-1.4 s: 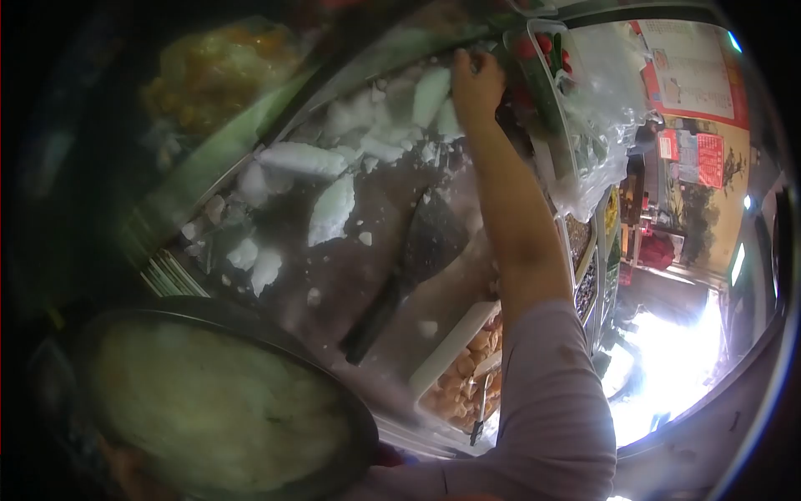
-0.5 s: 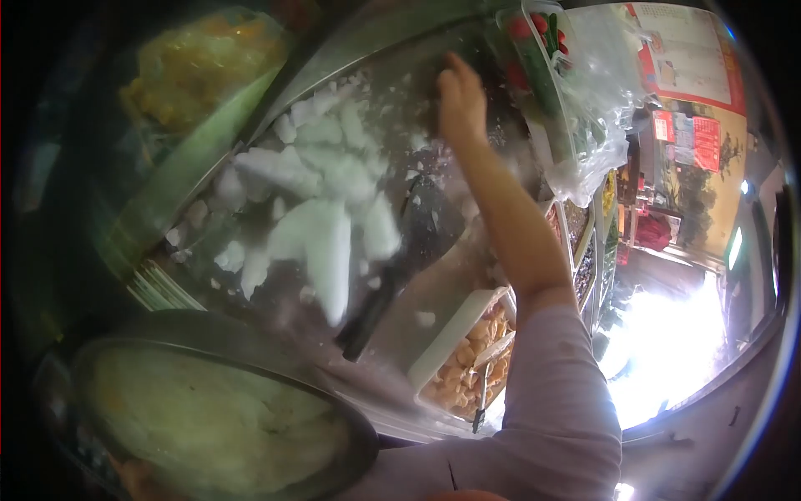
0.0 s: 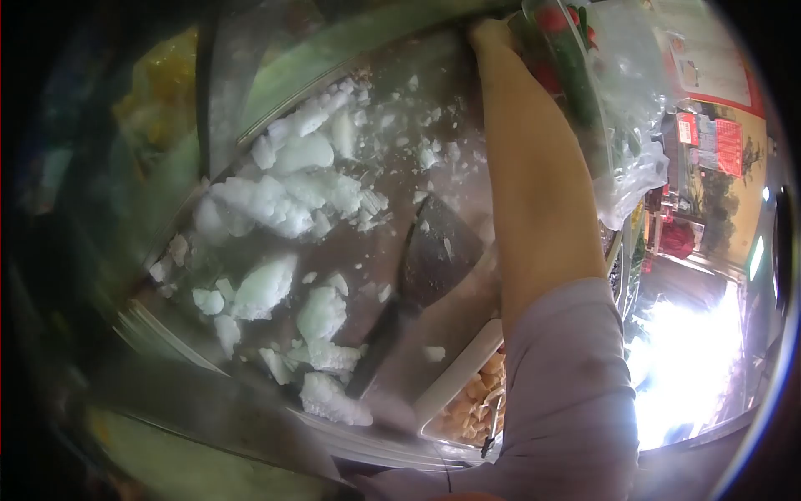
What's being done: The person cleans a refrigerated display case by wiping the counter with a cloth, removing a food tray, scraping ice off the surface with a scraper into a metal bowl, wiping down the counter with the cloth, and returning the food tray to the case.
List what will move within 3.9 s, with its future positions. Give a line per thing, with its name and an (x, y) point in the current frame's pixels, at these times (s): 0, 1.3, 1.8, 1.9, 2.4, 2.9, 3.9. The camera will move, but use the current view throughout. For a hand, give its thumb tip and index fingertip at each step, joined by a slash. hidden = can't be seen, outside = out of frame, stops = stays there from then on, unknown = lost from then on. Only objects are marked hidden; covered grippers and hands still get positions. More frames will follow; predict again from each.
round metal bowl: (206, 448) (221, 425) (218, 419) (219, 421) (220, 426) (222, 429) (231, 440)
pile of white ice chunks: (288, 232) (288, 232) (286, 249) (289, 182) stops
left hand: (138, 481)/(120, 443) (138, 479)/(119, 436) (132, 475)/(118, 430) stops
right hand: (468, 14)/(482, 16) (532, 129)/(528, 117) (404, 116)/(422, 80) (495, 141)/(528, 129) (560, 154)/(574, 180) (562, 149)/(571, 160) (565, 149)/(577, 154)

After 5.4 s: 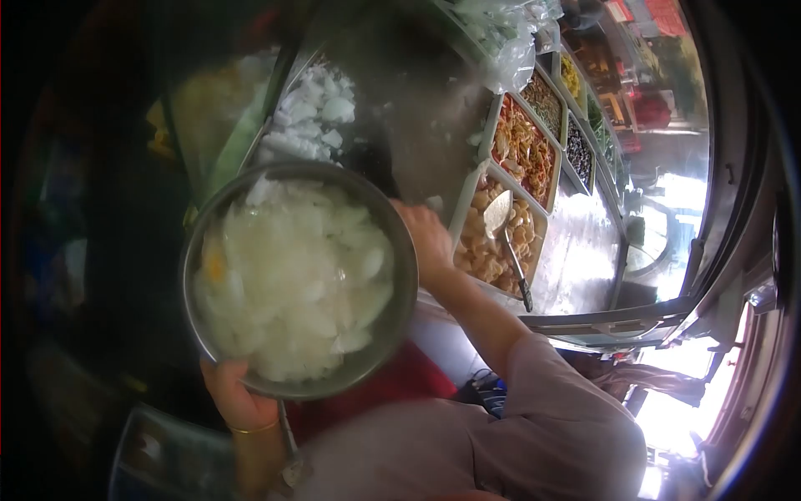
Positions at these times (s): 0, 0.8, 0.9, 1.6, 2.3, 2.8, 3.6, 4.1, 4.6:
round metal bowl: (299, 279) (289, 276) (292, 273) (292, 269) (307, 271) (303, 338) (304, 323) stops
black ice scraper: (372, 169) (463, 86) (460, 81) (459, 72) (376, 120) stops
left hand: (238, 365)/(220, 320) (238, 363)/(223, 325) (238, 363)/(224, 328) (242, 366)/(226, 330) (239, 385)/(234, 360) (230, 385)/(212, 371) (223, 398)/(215, 391) (221, 387)/(215, 383) (217, 380)/(213, 372)
right hand: (398, 236)/(395, 200) (499, 105)/(496, 99) (495, 101)/(493, 96) (503, 84)/(501, 91) (455, 89)/(469, 73) (463, 50)/(478, 48) (464, 61)/(466, 67) (394, 75)/(393, 60) (359, 35)/(360, 27)

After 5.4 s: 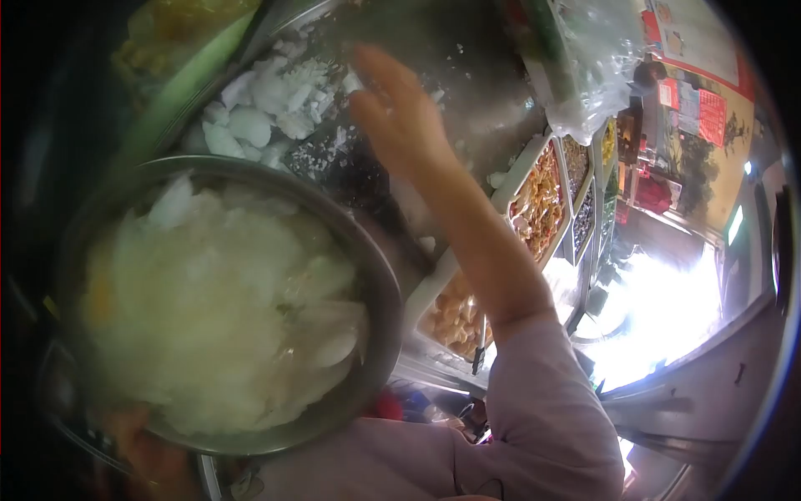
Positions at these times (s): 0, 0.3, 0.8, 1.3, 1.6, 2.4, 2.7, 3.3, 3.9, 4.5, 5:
round metal bowl: (232, 304) (233, 307) (230, 311) (233, 311) (232, 313) (186, 380) (159, 386) (141, 378) (126, 380) (154, 382) (174, 388)
black ice scraper: (353, 175) (364, 157) (472, 39) (507, 61) (507, 61) (507, 61) (492, 23) (500, 302) (451, 369) (445, 359) (393, 332)
left hand: (135, 416)/(125, 370) (141, 415)/(123, 351) (139, 414)/(115, 346) (136, 412)/(114, 347) (134, 411)/(112, 346) (164, 466)/(138, 422) (156, 474)/(130, 431) (143, 466)/(116, 422) (124, 463)/(100, 419) (147, 471)/(117, 424) (178, 477)/(146, 439)
right hand: (358, 104)/(361, 67) (382, 240)/(394, 192) (480, 80)/(491, 54) (471, 123)/(504, 125) (436, 145)/(458, 135) (245, 102)/(285, 48) (489, 57)/(507, 51) (548, 316)/(539, 294) (491, 382)/(475, 347) (484, 383)/(474, 360) (426, 339)/(418, 305)

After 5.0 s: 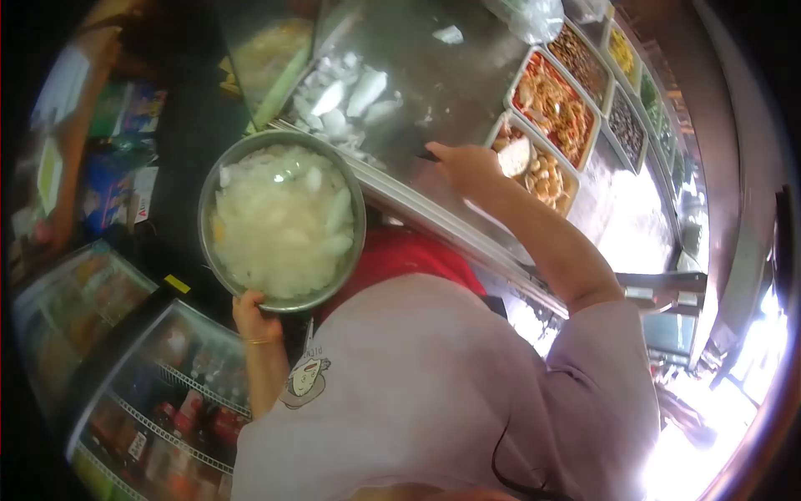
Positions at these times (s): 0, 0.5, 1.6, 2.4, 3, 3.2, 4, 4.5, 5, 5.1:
round metal bowl: (283, 220) (284, 224) (305, 184) (306, 194) (338, 142) (334, 150) (283, 206) (272, 219) (261, 218) (260, 218)
black ice scraper: (411, 150) (354, 119) (448, 83) (389, 49) (448, 15) (481, 18) (343, 39) (337, 94) (457, 181) (448, 184)
pile of white ice chunks: (340, 103) (345, 79) (349, 62) (359, 53) (349, 29) (349, 29) (326, 106) (328, 105) (347, 118) (347, 118)
left hand: (261, 294)/(248, 269) (269, 297)/(254, 275) (270, 247)/(262, 231) (279, 266)/(270, 250) (293, 201)/(288, 187) (289, 217)/(286, 203) (244, 270)/(240, 256) (231, 280)/(229, 260) stops
right hand: (444, 168)/(436, 150) (367, 134)/(382, 132) (497, 126)/(493, 107) (413, 76)/(413, 66) (512, 58)/(507, 34) (508, 15)/(509, 16) (390, 44)/(390, 45) (379, 113)/(379, 111) (505, 201)/(495, 184) (494, 206)/(483, 187)

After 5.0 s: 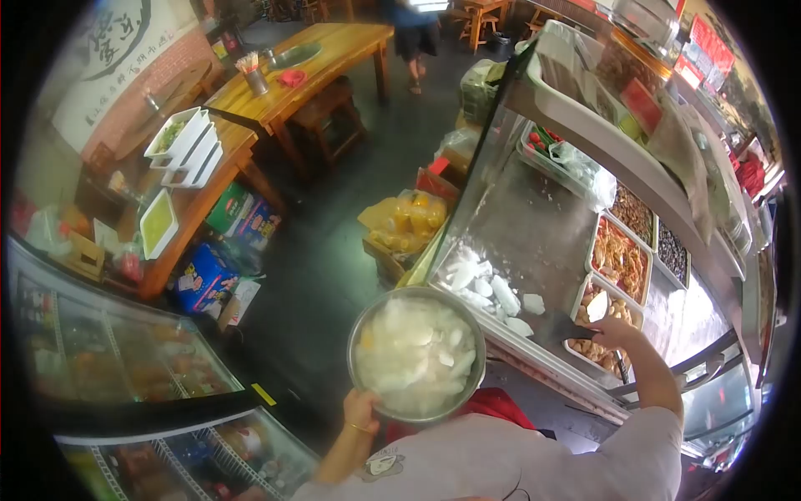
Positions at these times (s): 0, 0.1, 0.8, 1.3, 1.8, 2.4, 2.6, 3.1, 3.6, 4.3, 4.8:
round metal bowl: (417, 354) (415, 354) (408, 370) (437, 346) (499, 287) (484, 302) (462, 332) (408, 362) (386, 336) (388, 325) (398, 358)
black ice scraper: (562, 329) (557, 332) (484, 290) (511, 271) (548, 266) (568, 219) (562, 229) (486, 219) (502, 253) (521, 295) (481, 294)
pile of white ice chunks: (483, 286) (483, 286) (481, 262) (502, 258) (541, 252) (515, 250) (515, 250) (468, 277) (470, 282) (465, 268) (465, 268)
left hand: (375, 397)/(373, 380) (376, 399)/(373, 381) (388, 427)/(375, 404) (410, 399)/(398, 381) (466, 328)/(459, 314) (445, 349)/(441, 337) (427, 380)/(421, 366) (387, 416)/(375, 401) (361, 385)/(361, 382) (380, 363)/(377, 358) (375, 415)/(368, 392)
right hand: (595, 338)/(587, 328) (588, 343)/(579, 331) (498, 302)/(495, 292) (534, 292)/(530, 279) (577, 289)/(575, 270) (594, 248)/(595, 235) (572, 226)/(568, 221) (505, 224)/(501, 221) (505, 289)/(507, 288) (534, 325)/(529, 324) (497, 304)/(495, 294)

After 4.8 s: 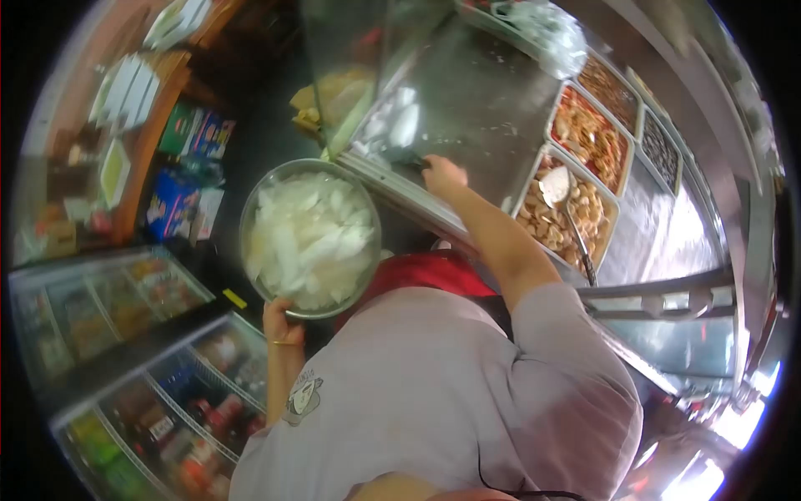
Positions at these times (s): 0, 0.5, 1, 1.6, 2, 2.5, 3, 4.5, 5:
round metal bowl: (310, 238) (339, 225) (378, 199) (331, 242) (333, 239) (361, 209) (354, 209) (300, 259) (314, 257)
black ice scraper: (408, 162) (427, 133) (472, 100) (415, 118) (420, 124) (435, 131) (451, 69) (406, 168) (406, 153)
pile of white ice chunks: (394, 125) (390, 117) (380, 101) (392, 110) (390, 115) (387, 140) (401, 185) (328, 231) (340, 223)
left hand: (289, 302)/(285, 278) (309, 286)/(302, 265) (342, 256)/(336, 236) (310, 307)/(299, 286) (315, 304)/(303, 283) (333, 268)/(325, 249) (326, 274)/(319, 250) (293, 324)/(283, 303) (309, 322)/(298, 300)
right hand: (426, 173)/(426, 161) (465, 159)/(463, 142) (524, 144)/(520, 120) (447, 133)/(443, 127) (448, 145)/(443, 136) (491, 159)/(480, 134) (484, 78)/(481, 73) (418, 169)/(426, 167) (421, 166)/(433, 170)

